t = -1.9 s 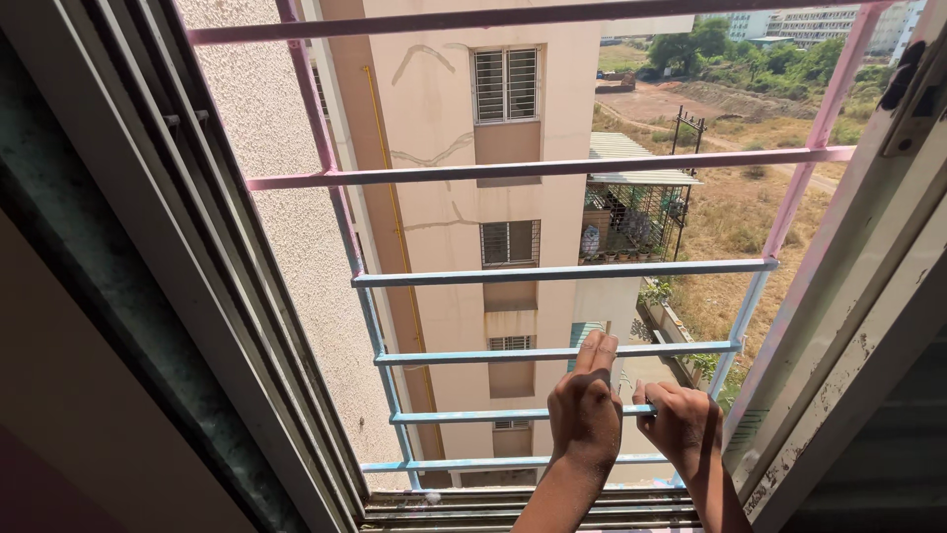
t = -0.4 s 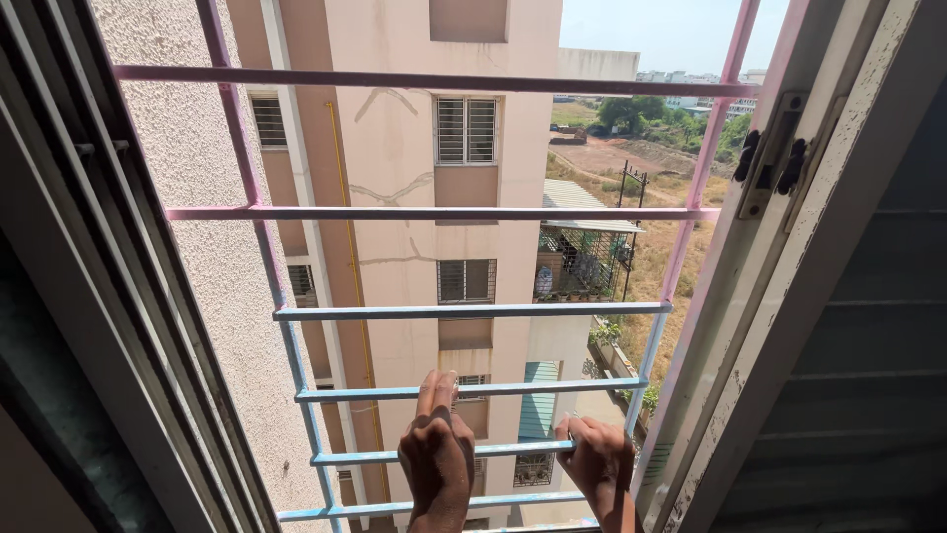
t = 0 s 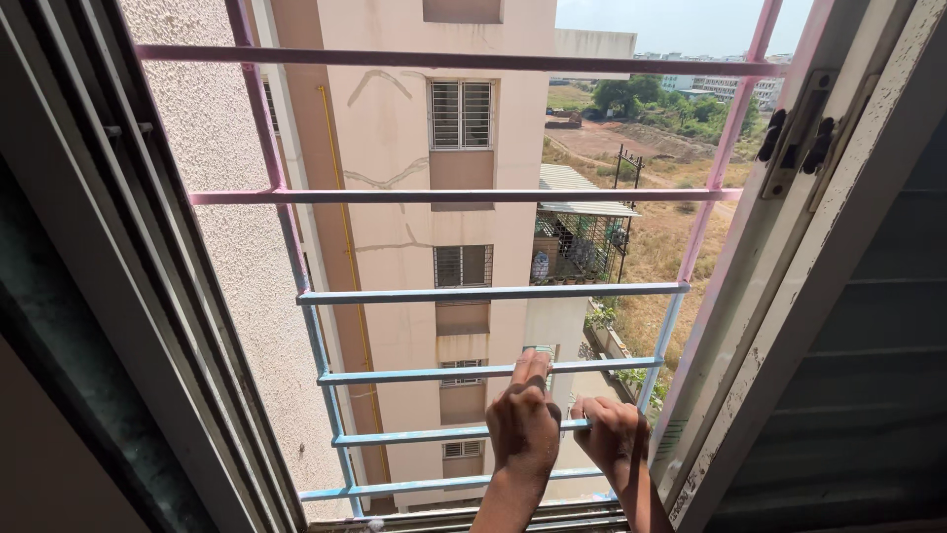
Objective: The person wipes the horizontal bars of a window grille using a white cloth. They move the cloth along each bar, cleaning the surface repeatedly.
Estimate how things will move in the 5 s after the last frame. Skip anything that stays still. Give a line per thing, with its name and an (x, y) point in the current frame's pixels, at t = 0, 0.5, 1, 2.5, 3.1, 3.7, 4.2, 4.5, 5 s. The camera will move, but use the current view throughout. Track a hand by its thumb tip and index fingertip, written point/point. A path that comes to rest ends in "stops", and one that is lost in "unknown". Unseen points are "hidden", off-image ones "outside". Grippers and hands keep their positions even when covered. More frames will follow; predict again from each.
small white cloth: (539, 355) (535, 358) (396, 370) (445, 369) (484, 366) (494, 367) (540, 368) (478, 395) (529, 416)
left hand: (531, 391)/(535, 359) (526, 387)/(532, 363) (378, 384)/(385, 365) (441, 383)/(452, 364) (493, 392)/(500, 361) (529, 399)/(537, 366) (553, 398)/(562, 365) (467, 416)/(488, 379) (524, 441)/(542, 418)
right hand: (579, 404)/(589, 415) (580, 399)/(594, 417) (582, 396)/(593, 416) (578, 398)/(593, 419) (581, 398)/(594, 418) (578, 400)/(589, 418) (574, 403)/(586, 417) (569, 422)/(584, 421) (558, 430)/(536, 416)

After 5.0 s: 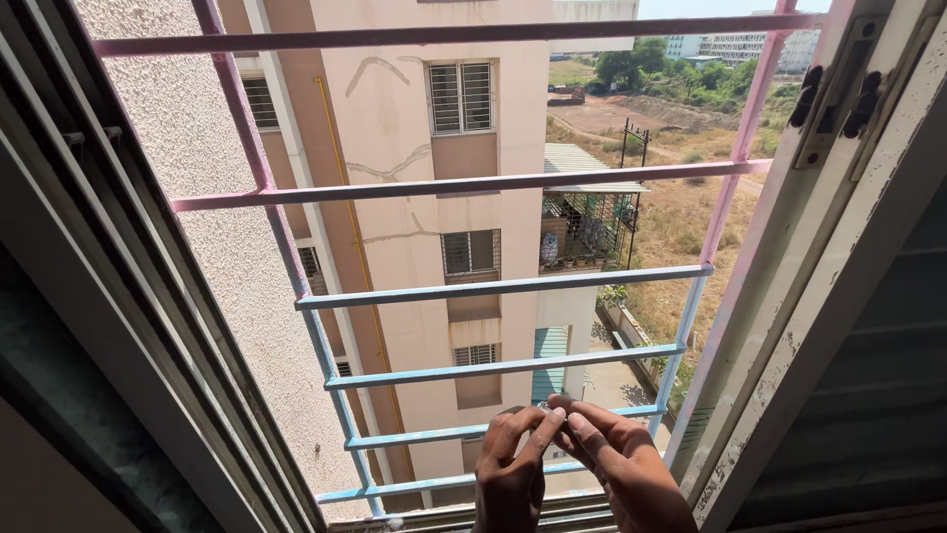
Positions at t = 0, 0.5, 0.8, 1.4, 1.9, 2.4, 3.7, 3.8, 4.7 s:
small white cloth: (546, 409) (626, 336) (581, 353) (617, 357) (490, 371) (462, 371) (387, 382) (355, 386) (409, 380)
left hand: (542, 435)/(560, 410) (474, 462)/(473, 441) (391, 506)/(391, 496) (405, 519)/(403, 511) (411, 526)/(408, 521) (408, 521)/(406, 516) outside/(400, 524) outside/(397, 529) (398, 532)/(393, 522)
right hand: (577, 421)/(553, 407) (640, 380)/(618, 337) (626, 386)/(599, 345) (623, 382)/(604, 340) (525, 389)/(498, 360) (494, 392)/(466, 363) (412, 393)/(385, 371) (399, 397)/(374, 380) (413, 388)/(398, 379)

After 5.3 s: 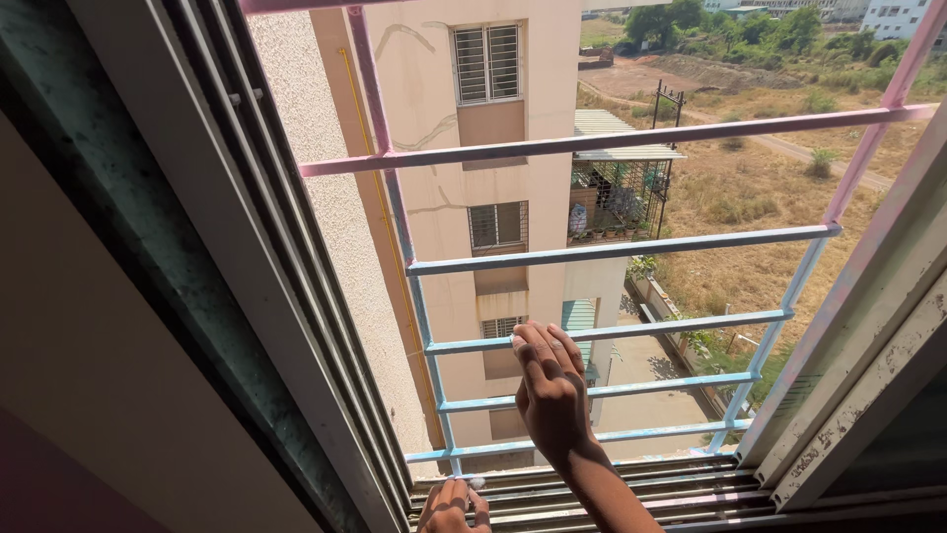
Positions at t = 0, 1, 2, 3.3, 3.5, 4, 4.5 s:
small white cloth: (518, 341) (744, 315) (721, 317) (685, 325) (639, 331) (683, 331) (666, 326)
right hand: (551, 352)/(536, 338) (733, 346)/(727, 322) (729, 336)/(709, 316) (698, 335)/(686, 321) (658, 339)/(645, 327) (672, 347)/(663, 339) (675, 351)/(668, 322)

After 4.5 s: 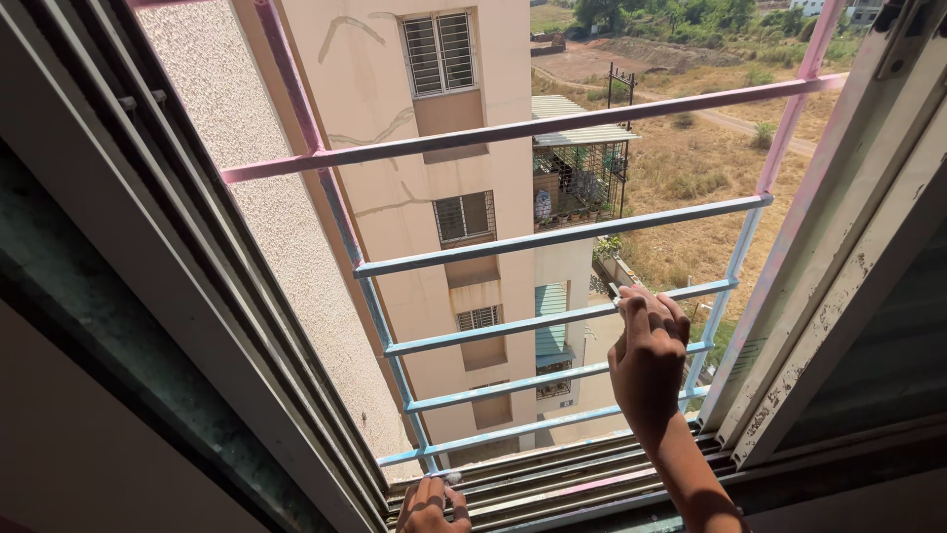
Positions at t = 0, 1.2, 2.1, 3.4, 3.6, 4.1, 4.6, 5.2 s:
small white cloth: (620, 302) (527, 320) (398, 338) (609, 296) (591, 299) (548, 308) (554, 316) (628, 299)
right hand: (630, 326)/(621, 299) (543, 338)/(524, 314) (431, 349)/(419, 325) (607, 317)/(597, 289) (608, 322)/(600, 289) (580, 328)/(560, 297) (584, 335)/(565, 307) (624, 337)/(618, 294)

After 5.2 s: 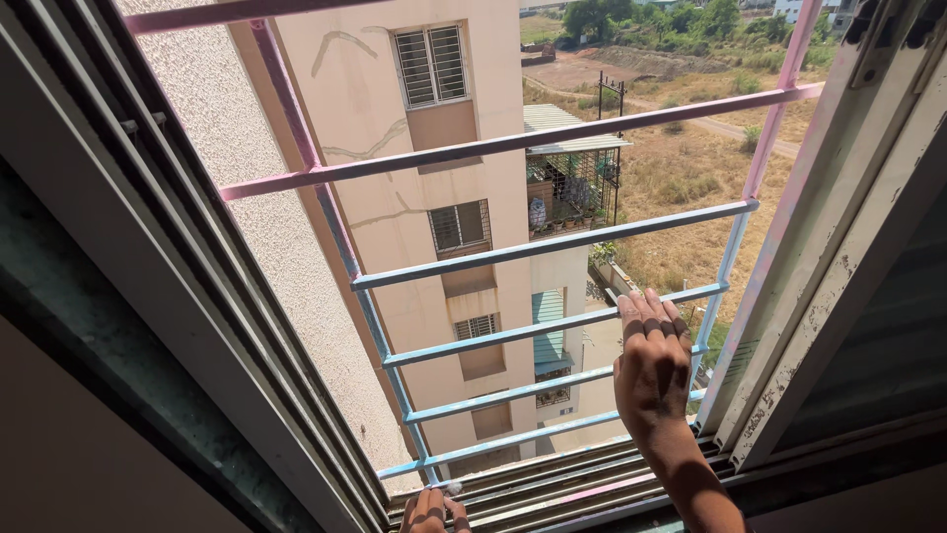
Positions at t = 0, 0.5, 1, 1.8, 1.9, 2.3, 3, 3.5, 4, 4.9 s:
small white cloth: (621, 305) (558, 323) (563, 320) (588, 316) (570, 321) (570, 324) (602, 307) (631, 302) (653, 296) (688, 289)
right hand: (618, 342)/(611, 300) (580, 335)/(574, 307) (579, 335)/(569, 312) (621, 330)/(589, 297) (594, 329)/(580, 302) (611, 330)/(572, 299) (616, 310)/(603, 291) (656, 319)/(630, 289) (685, 305)/(663, 276) (704, 325)/(685, 280)

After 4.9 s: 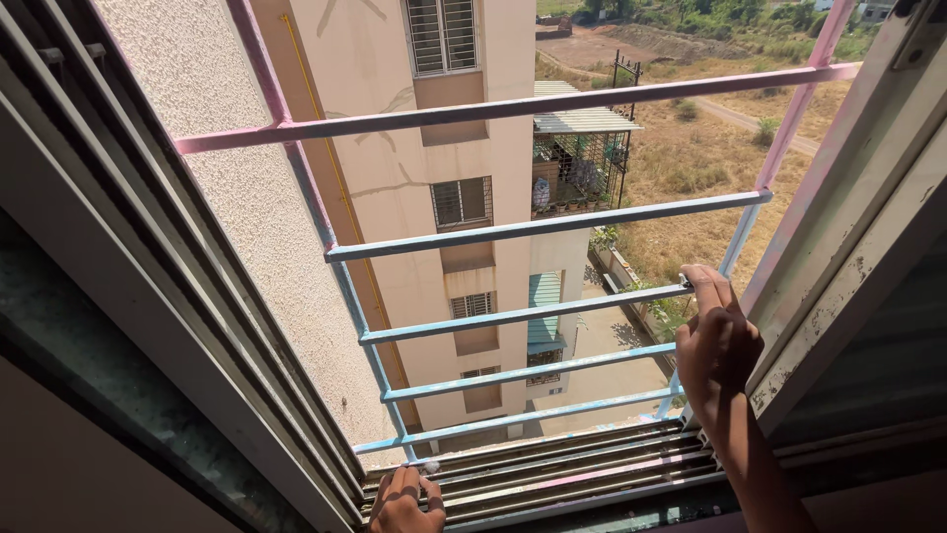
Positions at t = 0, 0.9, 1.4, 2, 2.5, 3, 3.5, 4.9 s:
small white cloth: (687, 281) (624, 294) (638, 291) (517, 311) (509, 314) (468, 324) (385, 331) (486, 314)
right hand: (700, 320)/(685, 271) (645, 326)/(628, 281) (637, 318)/(625, 272) (561, 342)/(532, 301) (522, 341)/(500, 306) (480, 334)/(454, 311) (427, 344)/(404, 316) (510, 344)/(484, 307)

